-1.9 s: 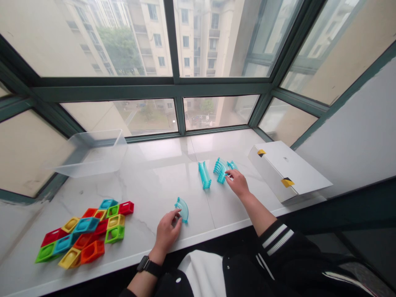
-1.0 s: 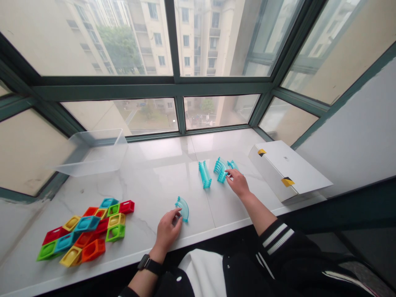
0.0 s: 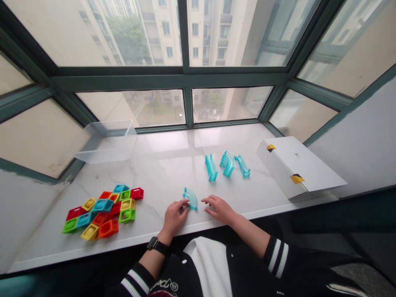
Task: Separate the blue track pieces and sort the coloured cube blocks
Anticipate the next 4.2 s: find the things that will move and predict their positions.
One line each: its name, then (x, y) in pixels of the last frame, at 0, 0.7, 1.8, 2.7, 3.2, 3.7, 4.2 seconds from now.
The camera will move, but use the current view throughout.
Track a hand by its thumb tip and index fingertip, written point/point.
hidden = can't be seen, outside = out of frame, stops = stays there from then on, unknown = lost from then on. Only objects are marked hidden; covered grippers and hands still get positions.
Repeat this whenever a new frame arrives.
curved translucent blue track piece: (192, 197) (194, 194) (199, 194) (232, 156) (230, 158) stops
left hand: (187, 208)/(189, 201) (189, 206)/(189, 202) (185, 198)/(184, 188) (233, 176)/(228, 162) stops
right hand: (207, 209)/(201, 202) (204, 206)/(201, 206) (210, 205)/(208, 208) (237, 167)/(234, 166) (235, 166)/(232, 165) stops

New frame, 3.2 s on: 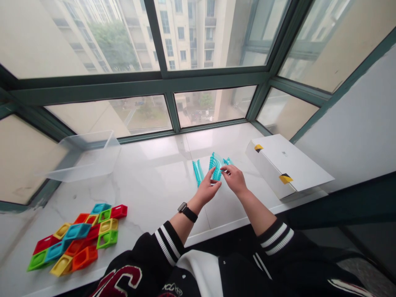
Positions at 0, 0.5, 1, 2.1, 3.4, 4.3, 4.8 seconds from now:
cluster of coloured cube blocks: (79, 239) (79, 239) (79, 239) (79, 239) (85, 238) (130, 222) (154, 216)
red cube block: (119, 211) (119, 211) (119, 211) (119, 211) (119, 211) (160, 204) (180, 203)
blue cube block: (77, 232) (77, 232) (77, 232) (77, 232) (77, 232) (126, 216) (152, 210)
yellow cube block: (108, 226) (108, 226) (108, 226) (108, 226) (108, 226) (150, 217) (172, 214)
left hand: (221, 182)/(216, 167) (222, 183)/(216, 168) (221, 182)/(216, 168) (220, 183)/(214, 168) (53, 239)/(59, 234) (111, 218)/(115, 214) (138, 211)/(141, 209)
right hand: (224, 171)/(221, 171) (223, 172)/(220, 171) (223, 172)/(219, 171) (224, 174)/(221, 164) (225, 204)/(222, 199) stops

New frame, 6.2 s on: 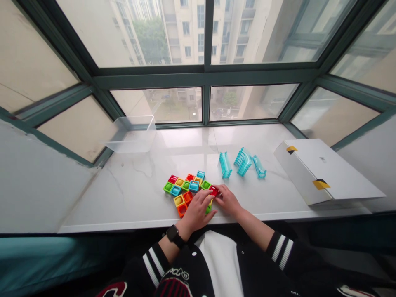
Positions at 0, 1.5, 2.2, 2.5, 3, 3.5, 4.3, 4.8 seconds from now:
red cube block: (215, 191) (226, 196) (223, 198) (222, 198) (224, 197) (229, 192) (221, 198) (222, 197)
yellow cube block: hidden hidden (205, 199) (206, 200) (213, 200) stops
left hand: (213, 210)/(215, 197) (210, 204)/(214, 191) (186, 188)/(185, 180) (182, 188)/(181, 182) (188, 188)/(187, 181) (217, 204)/(217, 191) (219, 206)/(217, 193) (219, 208)/(218, 193)
right hand: (217, 198)/(211, 187) (230, 202)/(226, 192) (227, 203)/(224, 194) (225, 202)/(224, 195) (225, 202)/(225, 194) (226, 197)/(229, 190) (222, 204)/(220, 192) (219, 205)/(220, 189)

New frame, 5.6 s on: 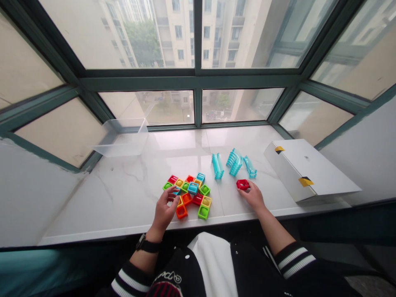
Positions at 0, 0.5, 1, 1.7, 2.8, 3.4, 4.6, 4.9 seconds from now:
blue cube block: (193, 188) (193, 188) (193, 188) (193, 188) (189, 188) (201, 192) (208, 196) (209, 195)
left hand: (178, 196)/(176, 188) (180, 196)/(177, 188) (180, 197)/(178, 189) (196, 195)/(189, 185) (184, 187)/(185, 192) (194, 191)/(196, 191) (208, 203)/(203, 193) (210, 203)/(203, 194)
right hand: (239, 189)/(244, 181) (237, 190)/(242, 181) (236, 189)/(242, 180) (218, 204)/(214, 195) (211, 211)/(204, 203) (208, 203)/(208, 184) (211, 204)/(208, 188) (208, 204)/(207, 186)

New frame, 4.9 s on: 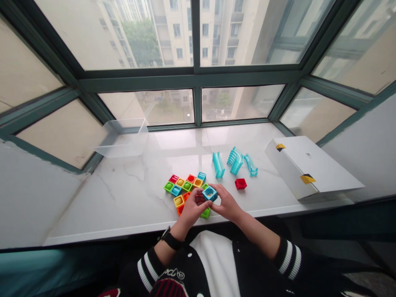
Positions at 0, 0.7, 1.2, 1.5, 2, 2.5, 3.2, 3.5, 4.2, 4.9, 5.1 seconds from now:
blue cube block: (210, 194) (262, 179) (258, 182) stops
yellow cube block: (208, 200) (208, 200) (208, 200) (208, 200) (208, 200) (208, 200) (208, 200) (210, 200) (219, 200) (212, 198) (213, 198)
left hand: (211, 201)/(204, 193) (200, 195)/(200, 191) (197, 194)/(197, 192) (197, 194)/(197, 192) (194, 194)/(195, 191) (184, 193)/(184, 190) (208, 212)/(209, 195) (206, 213)/(210, 194) (199, 213)/(206, 193) (209, 207)/(210, 195) (209, 207)/(211, 194)
right hand: (209, 202)/(208, 185) (256, 183)/(265, 174) (253, 186)/(259, 178) (253, 186)/(259, 177) (253, 186)/(259, 177) (271, 180)/(274, 174) (212, 206)/(208, 205) (215, 206)/(211, 205) (224, 201)/(222, 201) (214, 201)/(214, 190) (215, 202)/(212, 193)

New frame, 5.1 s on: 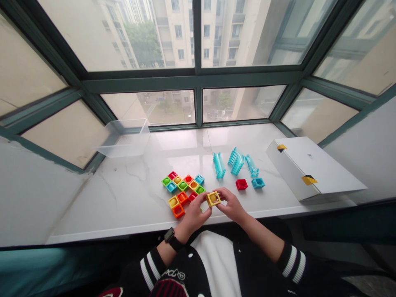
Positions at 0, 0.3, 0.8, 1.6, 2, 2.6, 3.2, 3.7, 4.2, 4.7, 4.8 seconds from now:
yellow cube block: (213, 199) (214, 199) (213, 197) (225, 185) stops
left hand: (210, 207)/(212, 195) (210, 206)/(212, 194) (211, 204)/(207, 190) (206, 203)/(205, 191) (205, 202)/(206, 193) (205, 202)/(207, 193) (205, 202)/(208, 197) (205, 202)/(208, 197) (201, 200)/(204, 196) (178, 195)/(179, 189) (175, 195)/(176, 189)
right hand: (216, 203)/(213, 193) (217, 203)/(214, 193) (216, 207)/(213, 189) (229, 190)/(225, 181) (229, 188)/(224, 181) (229, 188)/(225, 181) (230, 188)/(226, 177) (242, 185)/(240, 180) (250, 181)/(249, 173) (257, 184)/(257, 178) (258, 184)/(258, 178)

